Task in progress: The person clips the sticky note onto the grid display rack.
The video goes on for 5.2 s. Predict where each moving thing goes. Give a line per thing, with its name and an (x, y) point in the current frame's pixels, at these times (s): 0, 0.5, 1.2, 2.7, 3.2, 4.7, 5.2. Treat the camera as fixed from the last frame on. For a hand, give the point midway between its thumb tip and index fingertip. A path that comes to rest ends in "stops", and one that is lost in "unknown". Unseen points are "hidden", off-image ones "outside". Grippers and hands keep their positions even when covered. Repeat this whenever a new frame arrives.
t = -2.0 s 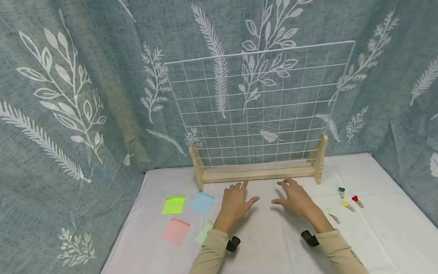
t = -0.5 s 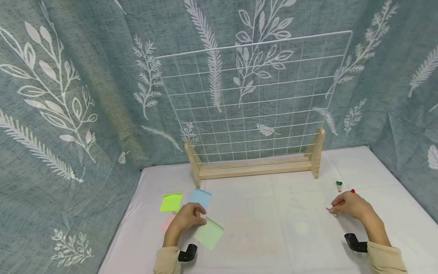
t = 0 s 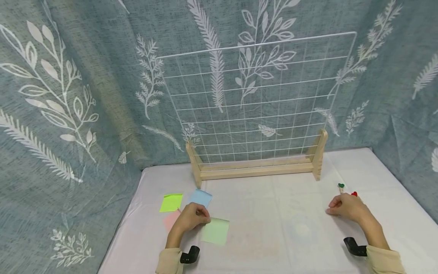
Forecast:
pale green sticky note: (216, 231) (223, 218) (219, 200) (216, 173) (210, 165) (206, 141) (205, 128)
white heart clothespin: (328, 210) (319, 197) (298, 186) (269, 160) (260, 149) (237, 125) (228, 112)
left hand: (202, 217) (205, 208) (202, 190) (197, 167) (192, 157) (188, 133) (188, 121)
right hand: (316, 207) (307, 197) (286, 184) (257, 159) (249, 149) (226, 125) (219, 115)

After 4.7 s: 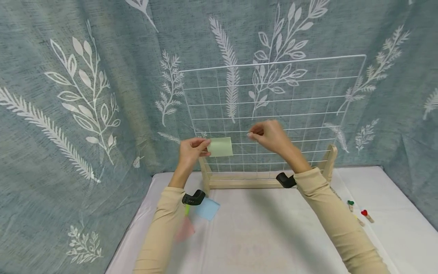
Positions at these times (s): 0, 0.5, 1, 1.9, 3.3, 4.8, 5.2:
pale green sticky note: (220, 147) (220, 135) (217, 124) (211, 102) (208, 87) stops
white heart clothespin: (249, 134) (241, 122) (233, 110) (223, 81) (210, 63) (206, 66) (206, 66)
left hand: (202, 140) (202, 129) (199, 117) (192, 97) (188, 80) (191, 80) (192, 89)
right hand: (239, 134) (232, 124) (223, 110) (213, 81) (199, 63) (205, 59) (213, 78)

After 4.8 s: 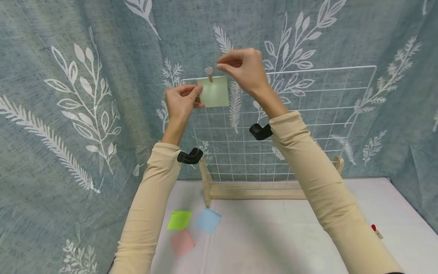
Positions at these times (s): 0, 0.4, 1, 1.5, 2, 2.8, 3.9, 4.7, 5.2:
blue sticky note: (209, 221) (209, 221) (209, 221) (209, 221) (209, 221) (209, 221) (213, 223) (227, 218) (228, 213)
red heart clothespin: (376, 230) (376, 230) (376, 230) (376, 230) (376, 230) (376, 230) (376, 230) (381, 231) (373, 209)
left hand: (194, 87) (195, 96) (199, 119) (199, 144) (204, 164) (198, 195) (199, 208) (208, 207) (211, 199)
right hand: (209, 67) (216, 86) (230, 111) (241, 133) (253, 150) (287, 177) (360, 213) (359, 225) (352, 205)

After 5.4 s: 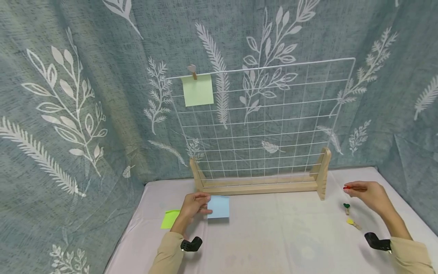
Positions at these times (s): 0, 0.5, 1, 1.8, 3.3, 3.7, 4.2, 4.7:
blue sticky note: (218, 207) (222, 195) (226, 188) (235, 176) (237, 147) (240, 141) (240, 129) (243, 117)
red heart clothespin: (347, 188) (326, 175) (313, 167) (288, 153) (265, 131) (264, 119) (262, 112) (260, 99)
left hand: (203, 195) (205, 183) (209, 177) (217, 164) (217, 138) (221, 131) (220, 120) (224, 108)
right hand: (332, 186) (313, 172) (299, 167) (275, 153) (252, 130) (253, 120) (250, 113) (248, 101)

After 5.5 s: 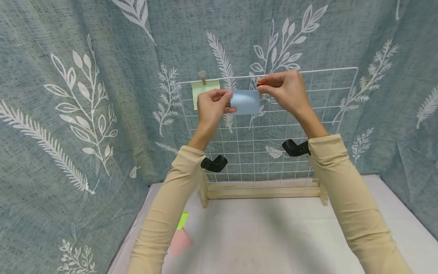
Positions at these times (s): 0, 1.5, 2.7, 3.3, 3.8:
blue sticky note: (245, 102) (245, 92) stops
red heart clothespin: (259, 84) (242, 71) stops
left hand: (224, 94) (223, 83) (224, 93) (225, 107) (227, 126)
right hand: (248, 87) (230, 71) (243, 91) (248, 107) (245, 122)

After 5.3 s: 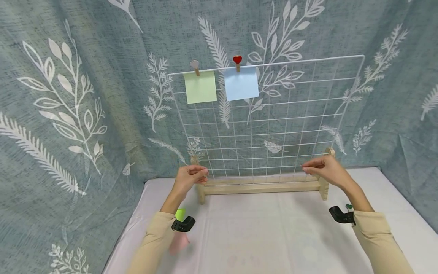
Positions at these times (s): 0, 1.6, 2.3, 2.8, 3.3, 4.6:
pink sticky note: (179, 242) (178, 240) (189, 231) (198, 224) (204, 220) (224, 214)
green heart clothespin: (349, 207) (347, 206) (348, 201) (348, 198) (339, 194) (318, 194)
left hand: (198, 168) (174, 223) (174, 220) (181, 211) (188, 207) (205, 200)
right hand: (291, 166) (335, 203) (334, 199) (334, 197) (325, 192) (304, 190)

